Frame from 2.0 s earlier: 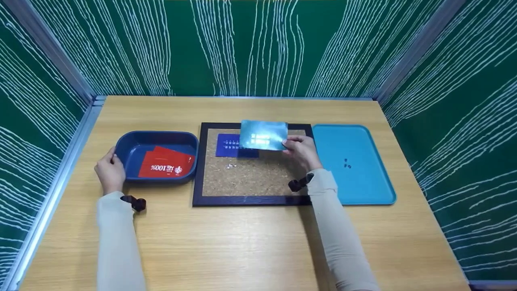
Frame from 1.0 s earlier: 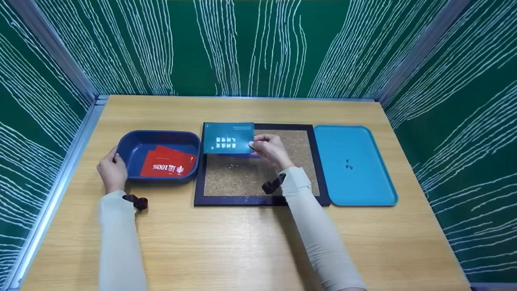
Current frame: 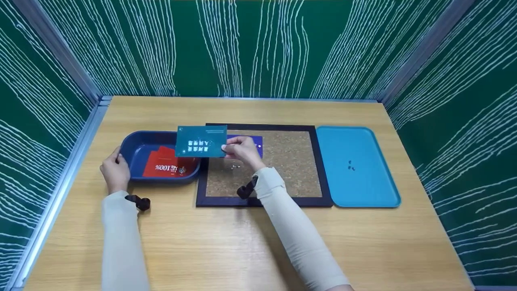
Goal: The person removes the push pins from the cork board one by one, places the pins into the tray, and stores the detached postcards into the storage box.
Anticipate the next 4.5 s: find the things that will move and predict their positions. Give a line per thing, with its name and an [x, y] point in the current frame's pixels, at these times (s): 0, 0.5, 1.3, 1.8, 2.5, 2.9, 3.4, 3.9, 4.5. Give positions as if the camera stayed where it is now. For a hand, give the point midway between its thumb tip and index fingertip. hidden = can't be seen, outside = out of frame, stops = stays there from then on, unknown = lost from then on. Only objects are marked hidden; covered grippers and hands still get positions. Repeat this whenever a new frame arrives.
teal postcard with white text: [201, 141] [187, 144] [173, 151] [169, 154] [169, 157] [169, 159] [169, 161] stops
right hand: [234, 145] [221, 148] [207, 154] [201, 157] [198, 160] [197, 162] [197, 163] [196, 161] [198, 158]

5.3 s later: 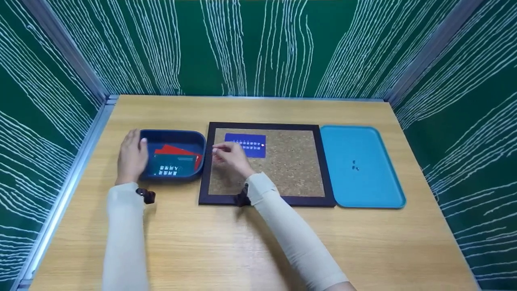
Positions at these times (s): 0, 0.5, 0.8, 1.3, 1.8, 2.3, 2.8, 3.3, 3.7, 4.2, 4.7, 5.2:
left hand: [152, 132] [196, 122] [218, 125] [243, 129] [256, 134] [259, 140] [259, 145] stops
right hand: [224, 148] [251, 143] [264, 140] [277, 139] [276, 140] [276, 142] stops

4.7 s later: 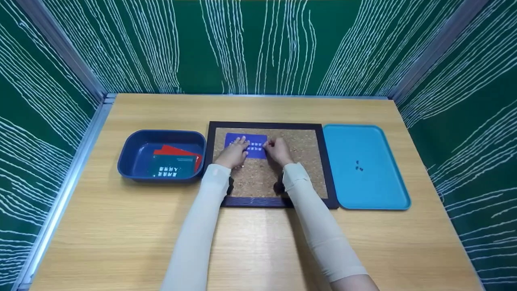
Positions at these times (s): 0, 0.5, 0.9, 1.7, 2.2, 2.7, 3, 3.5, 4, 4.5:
small metal push pin: [263, 145] [263, 145] [263, 145] [263, 145] [264, 144] [266, 143] [271, 140] [287, 141] [300, 143] [314, 145]
right hand: [275, 145] [276, 145] [275, 144] [277, 144] [276, 145] [279, 143] [284, 141] [299, 140] [312, 143] [326, 145]

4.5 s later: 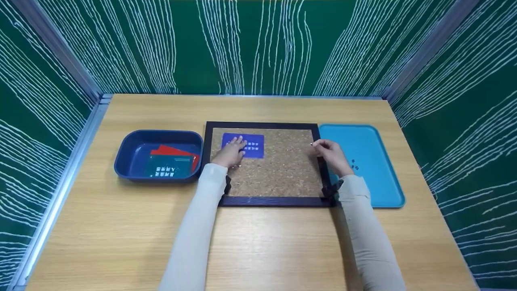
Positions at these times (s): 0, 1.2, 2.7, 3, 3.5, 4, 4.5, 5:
small metal push pin: [311, 144] [347, 154] [356, 166] stops
right hand: [323, 144] [358, 153] [368, 162] [367, 163] [368, 162] [372, 155] [364, 142] [344, 135]

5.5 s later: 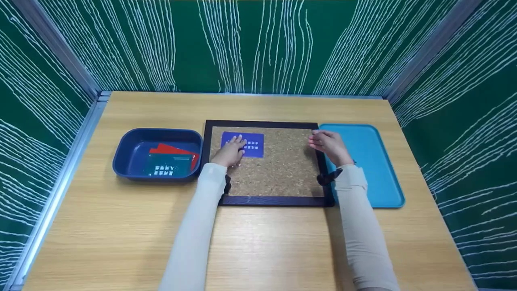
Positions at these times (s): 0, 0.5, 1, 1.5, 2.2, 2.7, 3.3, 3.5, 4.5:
right hand: [323, 132] [306, 132] [291, 134] [282, 138] [279, 139] [278, 140] [278, 139] [277, 140] [272, 146]

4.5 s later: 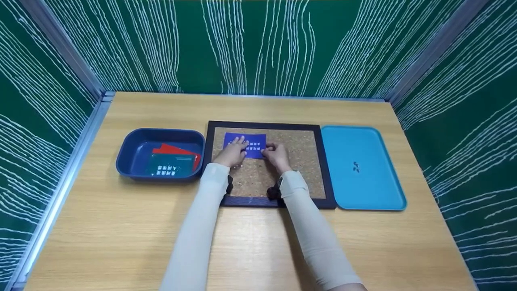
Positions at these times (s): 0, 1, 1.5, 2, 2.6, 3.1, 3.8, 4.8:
left hand: [258, 145] [256, 136] [235, 124] [203, 119] [166, 124] [139, 134] [133, 142] [133, 144]

